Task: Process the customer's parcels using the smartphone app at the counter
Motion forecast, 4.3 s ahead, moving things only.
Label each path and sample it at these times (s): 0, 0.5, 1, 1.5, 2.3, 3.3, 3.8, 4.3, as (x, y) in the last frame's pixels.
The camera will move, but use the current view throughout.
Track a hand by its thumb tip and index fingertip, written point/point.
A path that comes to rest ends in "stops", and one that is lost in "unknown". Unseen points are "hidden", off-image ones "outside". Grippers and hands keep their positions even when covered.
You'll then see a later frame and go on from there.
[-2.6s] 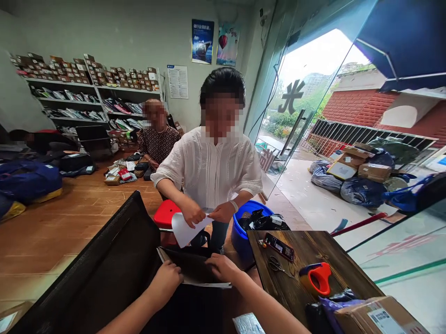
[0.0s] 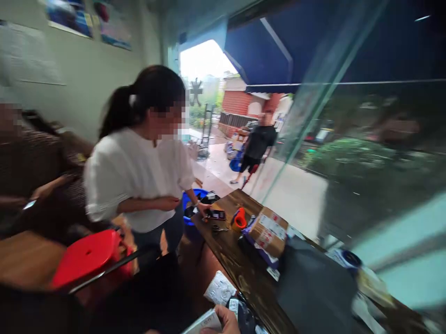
white and blue cardboard envelope: (203, 324) (246, 329) (279, 299) (325, 327) outside outside (385, 318) (328, 312)
white adhesive backing strip: hidden hidden hidden hidden outside (347, 301) outside hidden
right hand: outside/(209, 327) outside (329, 318)/(306, 298) (323, 299)/(317, 272) outside/(341, 297) (368, 271)/(349, 276) outside (377, 237)/(331, 223)

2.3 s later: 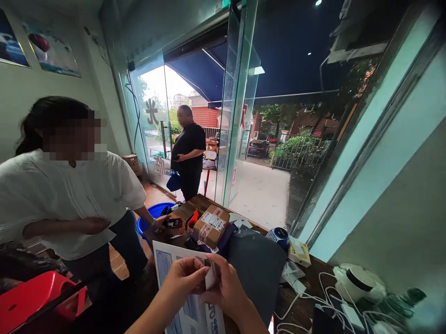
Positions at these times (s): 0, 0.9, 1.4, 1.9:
white and blue cardboard envelope: (187, 295) (215, 291) (219, 261) (202, 274)
white adhesive backing strip: (210, 276) (212, 259) (214, 299) hidden
left hand: (211, 264)/(201, 275) (208, 249)/(208, 253) (179, 265)/(175, 275) (181, 261)/(189, 263)
right hand: (197, 296)/(204, 257) (217, 229)/(212, 238) (260, 191)/(256, 201) (236, 204)/(212, 202)

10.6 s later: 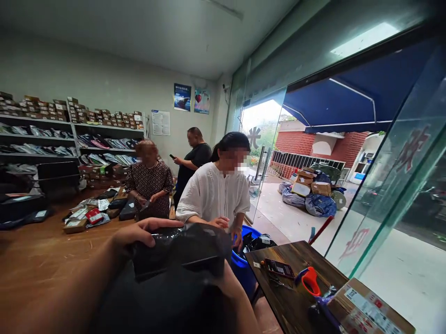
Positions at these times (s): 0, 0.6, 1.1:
dark gray plastic mailer bag: (171, 283) (223, 268) (243, 283)
left hand: (155, 244)/(181, 221) (192, 243)/(191, 236) (224, 251)/(222, 253)

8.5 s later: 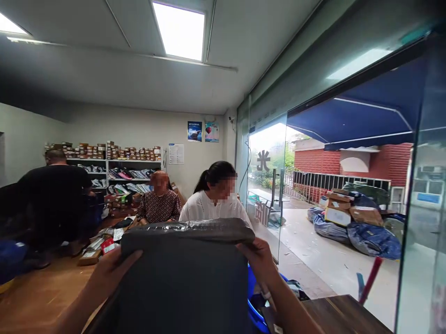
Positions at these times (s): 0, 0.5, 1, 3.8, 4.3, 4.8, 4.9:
dark gray plastic mailer bag: (185, 278) (207, 280) (216, 283) outside hidden hidden hidden
left hand: (142, 249)/(142, 247) (157, 228)/(153, 232) (164, 223)/(160, 237) outside unknown
right hand: (235, 243)/(234, 245) (276, 230)/(268, 233) (289, 227)/(274, 232) unknown

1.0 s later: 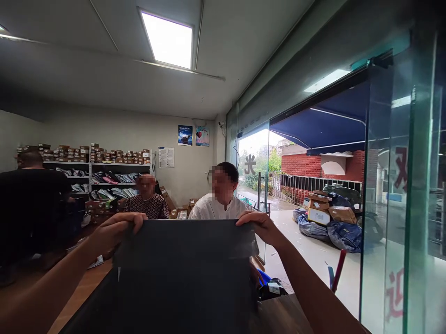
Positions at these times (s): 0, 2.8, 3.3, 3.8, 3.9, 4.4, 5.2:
dark gray plastic mailer bag: (187, 276) outside hidden hidden hidden hidden hidden
left hand: (136, 221)/(132, 235) outside unknown

